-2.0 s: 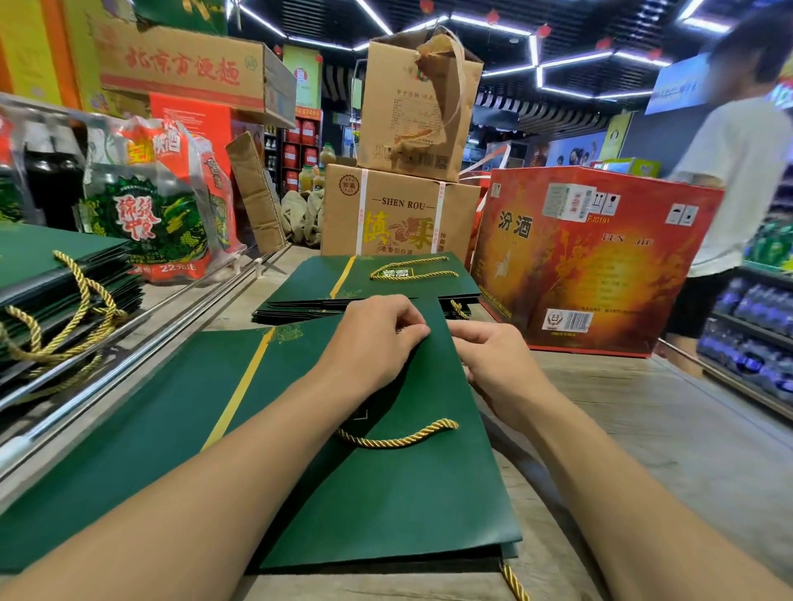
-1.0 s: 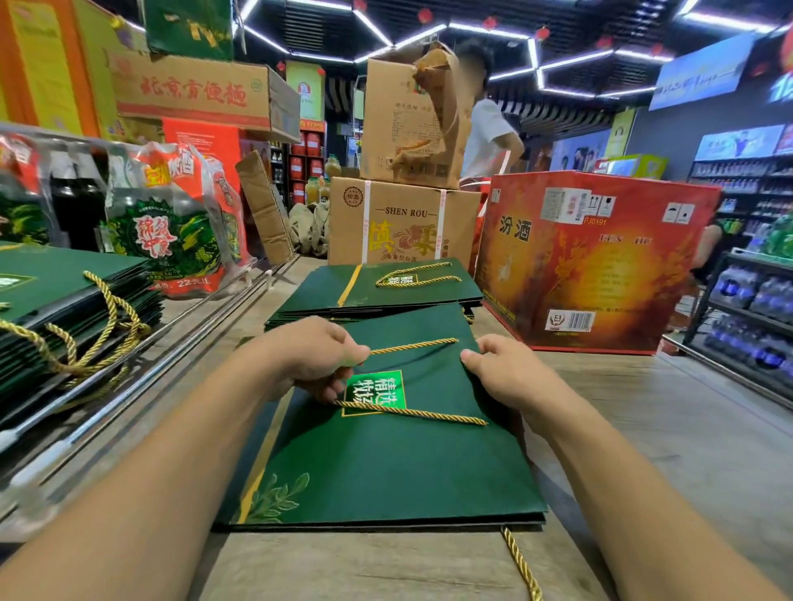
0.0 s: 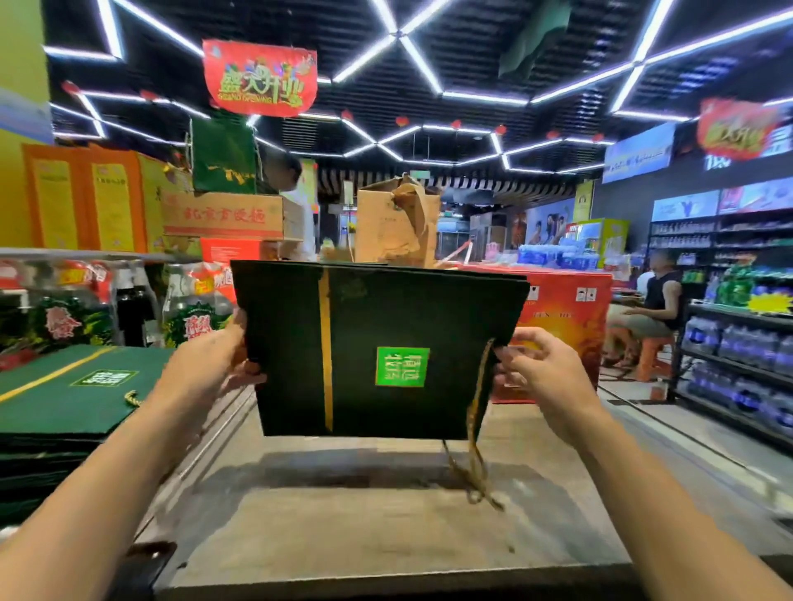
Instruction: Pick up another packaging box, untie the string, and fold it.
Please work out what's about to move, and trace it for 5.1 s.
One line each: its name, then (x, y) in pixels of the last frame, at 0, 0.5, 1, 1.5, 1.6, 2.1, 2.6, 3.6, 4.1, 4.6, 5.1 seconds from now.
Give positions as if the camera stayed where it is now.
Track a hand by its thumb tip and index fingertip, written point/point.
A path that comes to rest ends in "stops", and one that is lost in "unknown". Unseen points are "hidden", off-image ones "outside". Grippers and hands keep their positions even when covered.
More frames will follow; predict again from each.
green gift bag with white base and gold rope handles: (375, 349) (373, 469) (385, 476) (384, 480) (384, 480) (382, 480) (382, 480) (379, 486) (385, 480) (396, 489) (388, 481)
left hand: (244, 311)/(264, 337) (307, 421)/(290, 441) (364, 462)/(343, 447) (430, 424)/(424, 432) (430, 418)/(431, 414) (424, 384)/(428, 413) (420, 417)/(429, 416) (431, 415)/(435, 415) (446, 398)/(447, 400) (459, 396)/(458, 396) (448, 394)/(449, 396)
right hand: (500, 348)/(500, 339) (466, 431)/(463, 445) (438, 443)/(454, 442) (424, 439)/(426, 447) (426, 419)/(428, 434) (432, 412)/(428, 409) (442, 418)/(438, 408) (466, 421)/(474, 443) (467, 413)/(464, 423) (458, 405)/(459, 415) (452, 402)/(445, 390)

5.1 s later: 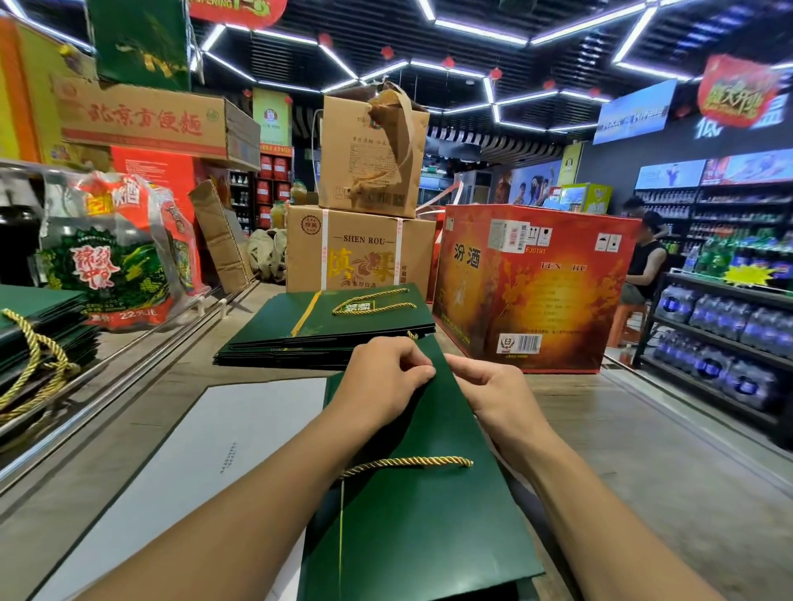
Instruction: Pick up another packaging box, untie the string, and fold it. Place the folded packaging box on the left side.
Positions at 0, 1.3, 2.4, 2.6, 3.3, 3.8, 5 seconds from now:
green gift bag with white base and gold rope handles: (341, 483) (334, 469) (325, 473) (328, 426) (338, 276) (347, 287) (348, 337)
stack of folded green gift bags: (330, 323) (330, 323) (330, 323) (330, 323) (330, 323) (330, 323) (349, 349)
left hand: (431, 364)/(432, 366) (321, 399)/(323, 412) (220, 474)/(130, 507) (210, 437)/(122, 412) (267, 266)/(237, 259) (297, 262)/(272, 264) (281, 304)/(235, 330)
right hand: (436, 375)/(426, 358) (438, 391)/(436, 411) (434, 456)/(483, 465) (447, 421)/(492, 419) (406, 263)/(432, 270) (406, 271)/(431, 284) (408, 286)/(418, 311)

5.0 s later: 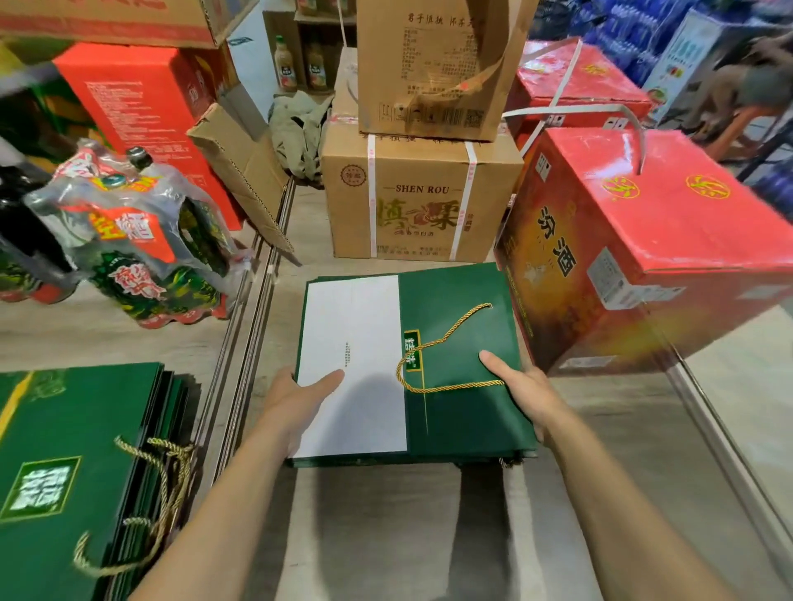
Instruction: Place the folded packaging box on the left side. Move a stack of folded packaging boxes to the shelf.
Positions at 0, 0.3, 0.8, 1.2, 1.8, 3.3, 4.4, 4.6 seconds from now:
green gift bag with white base and gold rope handles: (409, 366) (419, 446) (419, 518) (421, 518) (415, 521) stops
stack of folded green gift bags: (411, 390) (424, 464) (421, 539) (426, 537) (400, 560) stops
stack of folded green gift bags: (68, 477) (68, 477) (68, 477) (68, 477) (36, 500) (108, 496) (312, 454) (390, 460)
left hand: (342, 364)/(299, 360) (344, 453)/(310, 444) (343, 531)/(282, 524) (336, 524)/(291, 496) (77, 546)/(30, 500) outside (153, 504)/(195, 503) (275, 496)/(300, 486)
right hand: (479, 349)/(484, 351) (506, 439)/(505, 443) (500, 507)/(505, 511) (493, 505)/(536, 475) (211, 513)/(255, 439) (30, 505)/(77, 509) (306, 468)/(333, 455) (422, 474)/(441, 451)

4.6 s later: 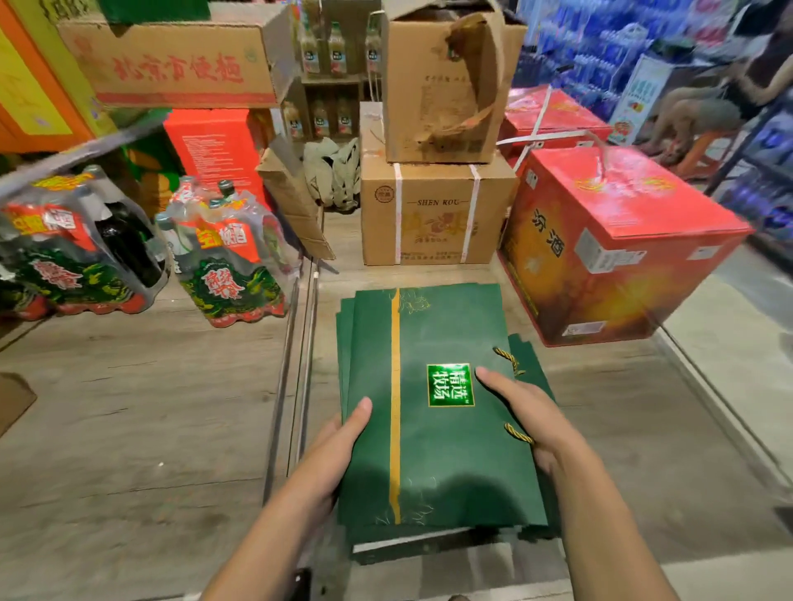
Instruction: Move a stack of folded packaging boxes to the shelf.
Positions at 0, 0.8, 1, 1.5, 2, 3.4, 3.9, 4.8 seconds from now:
green gift bag with white base and gold rope handles: (452, 446) (452, 446) (452, 446) (462, 440) (466, 438) (620, 503) outside outside
stack of folded green gift bags: (452, 539) (452, 539) (452, 539) (467, 549) (469, 549) outside outside outside
stack of folded green gift bags: (434, 406) (489, 413) (485, 414) (477, 416) (477, 415) (668, 496) outside outside
left hand: (371, 394)/(377, 407) (439, 400)/(383, 401) (437, 403)/(373, 422) (427, 406)/(373, 437) (420, 401)/(388, 453) (596, 425)/(530, 394) outside/(752, 436) outside
right hand: (472, 369)/(477, 380) (523, 388)/(530, 403) (523, 395)/(513, 413) (525, 401)/(513, 420) (524, 396)/(515, 407) (777, 550)/(755, 532) outside outside

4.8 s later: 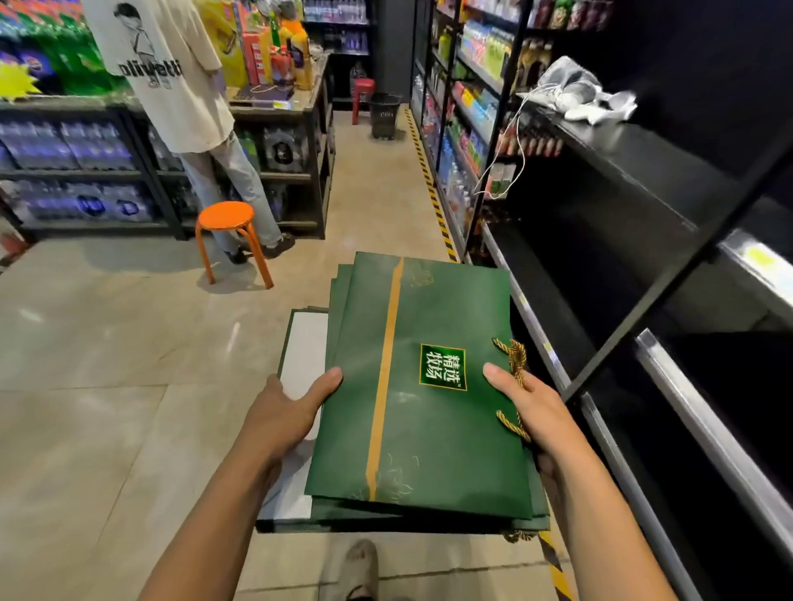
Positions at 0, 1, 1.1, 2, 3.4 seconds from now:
green gift bag with white base and gold rope handles: (396, 418) (486, 212) (496, 199) (560, 134) (681, 168)
stack of folded green gift bags: (399, 525) (475, 267) (482, 254) (523, 191) (634, 215)
stack of folded green gift bags: (421, 380) (505, 192) (514, 179) (584, 110) (716, 143)
left hand: (339, 365)/(310, 376) (460, 172)/(442, 194) (473, 158)/(455, 181) (555, 82)/(538, 111) (696, 108)/(666, 140)
right hand: (487, 367)/(480, 363) (546, 184)/(547, 197) (554, 171)/(555, 186) (609, 95)/(620, 122) (753, 128)/(770, 173)

